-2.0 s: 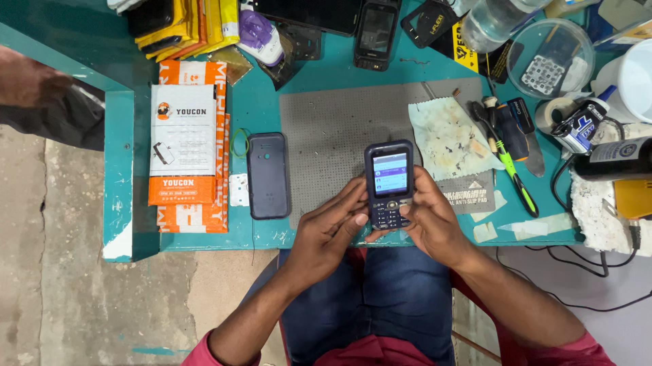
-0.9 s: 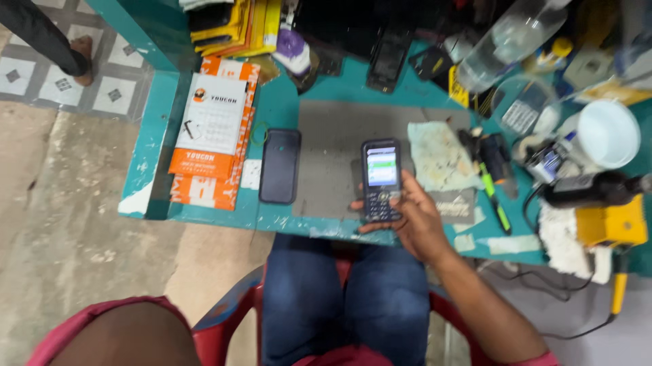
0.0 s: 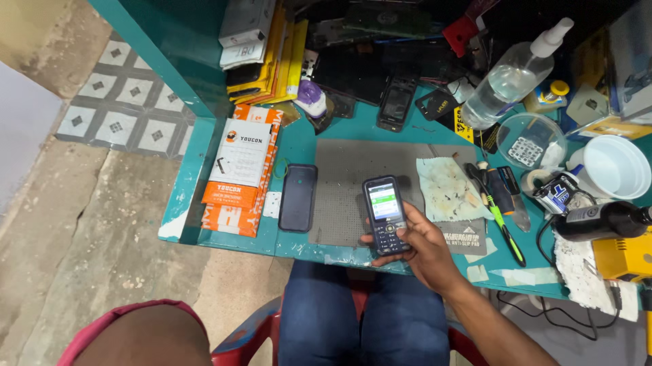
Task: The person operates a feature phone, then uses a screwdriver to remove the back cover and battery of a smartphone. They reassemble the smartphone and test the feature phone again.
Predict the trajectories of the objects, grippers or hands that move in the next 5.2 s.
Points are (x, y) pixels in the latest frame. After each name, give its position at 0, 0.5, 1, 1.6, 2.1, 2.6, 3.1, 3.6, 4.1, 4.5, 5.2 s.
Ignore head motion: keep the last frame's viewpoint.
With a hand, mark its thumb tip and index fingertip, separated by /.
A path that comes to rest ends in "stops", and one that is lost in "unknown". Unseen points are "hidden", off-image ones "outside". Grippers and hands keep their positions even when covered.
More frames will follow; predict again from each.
dark blue keypad feature phone: (386, 216) (388, 218) (399, 221) (401, 233) stops
left hand: (376, 364)/(395, 343) (403, 333)/(418, 314) (391, 259)/(368, 202) (398, 283)/(379, 217) (397, 280)/(382, 221) (396, 277)/(382, 220) stops
right hand: (399, 229)/(384, 200) (403, 229)/(389, 202) (411, 235)/(399, 207) (414, 251)/(407, 222) (414, 255)/(407, 226) (414, 253)/(408, 225) (414, 254)/(407, 225) (414, 255)/(406, 225) stops

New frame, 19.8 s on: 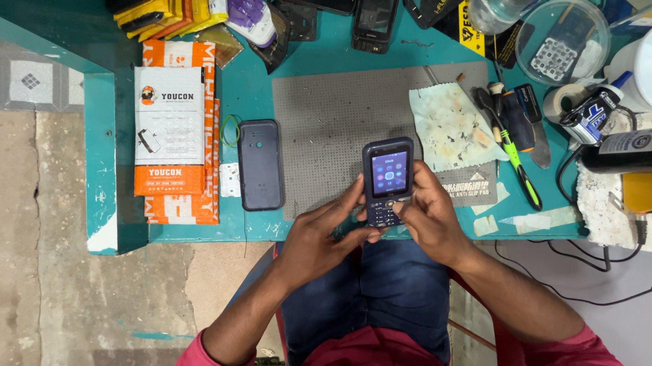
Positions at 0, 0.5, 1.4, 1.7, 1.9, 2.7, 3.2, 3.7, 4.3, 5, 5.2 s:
dark blue keypad feature phone: (388, 183) (385, 180) (382, 179) (382, 180) (381, 180) (350, 200) (287, 231) (160, 247) (208, 241) (351, 196) (367, 191)
dark blue phone back cover: (260, 165) (260, 165) (260, 165) (260, 165) (260, 165) (260, 165) (260, 165) (252, 165) (348, 145) (443, 105) (448, 119)
left hand: (374, 239)/(362, 176) (372, 234)/(358, 172) (370, 233)/(356, 170) (369, 233)/(355, 170) (369, 232)/(355, 169) (366, 239)/(325, 166) (322, 256)/(254, 191) (228, 257)/(148, 198) (276, 252)/(210, 190) (372, 215)/(344, 159) (385, 206)/(355, 151)
right hand: (396, 204)/(388, 174) (399, 204)/(383, 165) (401, 207)/(382, 167) (399, 206)/(383, 165) (399, 207)/(383, 164) (376, 225)/(360, 178) (340, 211)/(316, 191) (250, 168)/(257, 111) (368, 124)/(374, 88) (454, 118)/(501, 71) (400, 211)/(401, 144)

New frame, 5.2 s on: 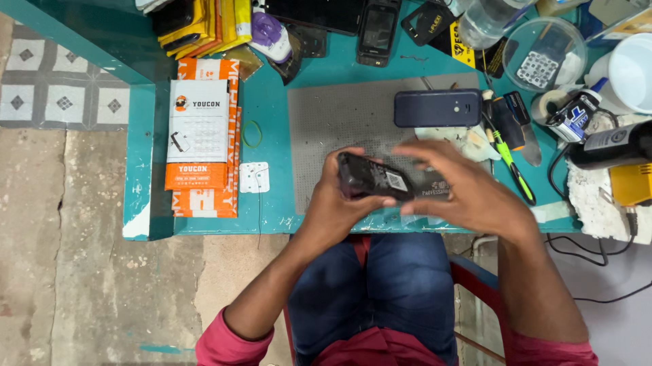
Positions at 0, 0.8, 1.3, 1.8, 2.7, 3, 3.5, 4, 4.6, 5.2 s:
dark blue keypad feature phone: (375, 179) (382, 166) (374, 176) (379, 188) stops
black screwdriver with cream ends: (489, 118) (489, 118) (489, 118) (489, 118) (489, 118) (494, 134) (556, 93) (483, 150) (433, 227) (423, 230)
left hand: (389, 200)/(362, 153) (300, 176)/(301, 156) (313, 171)/(310, 154) (322, 160)/(321, 151) (326, 160)/(315, 160) (322, 169)/(316, 162) (328, 174)/(331, 163) (371, 224)/(366, 207) (367, 230)/(347, 194) (367, 230)/(344, 193)
right hand: (403, 204)/(402, 146) (394, 196)/(386, 158) (385, 200)/(384, 140) (496, 150)/(510, 138) (511, 137)/(534, 117) (504, 127)/(511, 114) (534, 92)/(551, 75) (481, 157)/(515, 121) (414, 240)/(494, 231) (407, 238)/(473, 239)

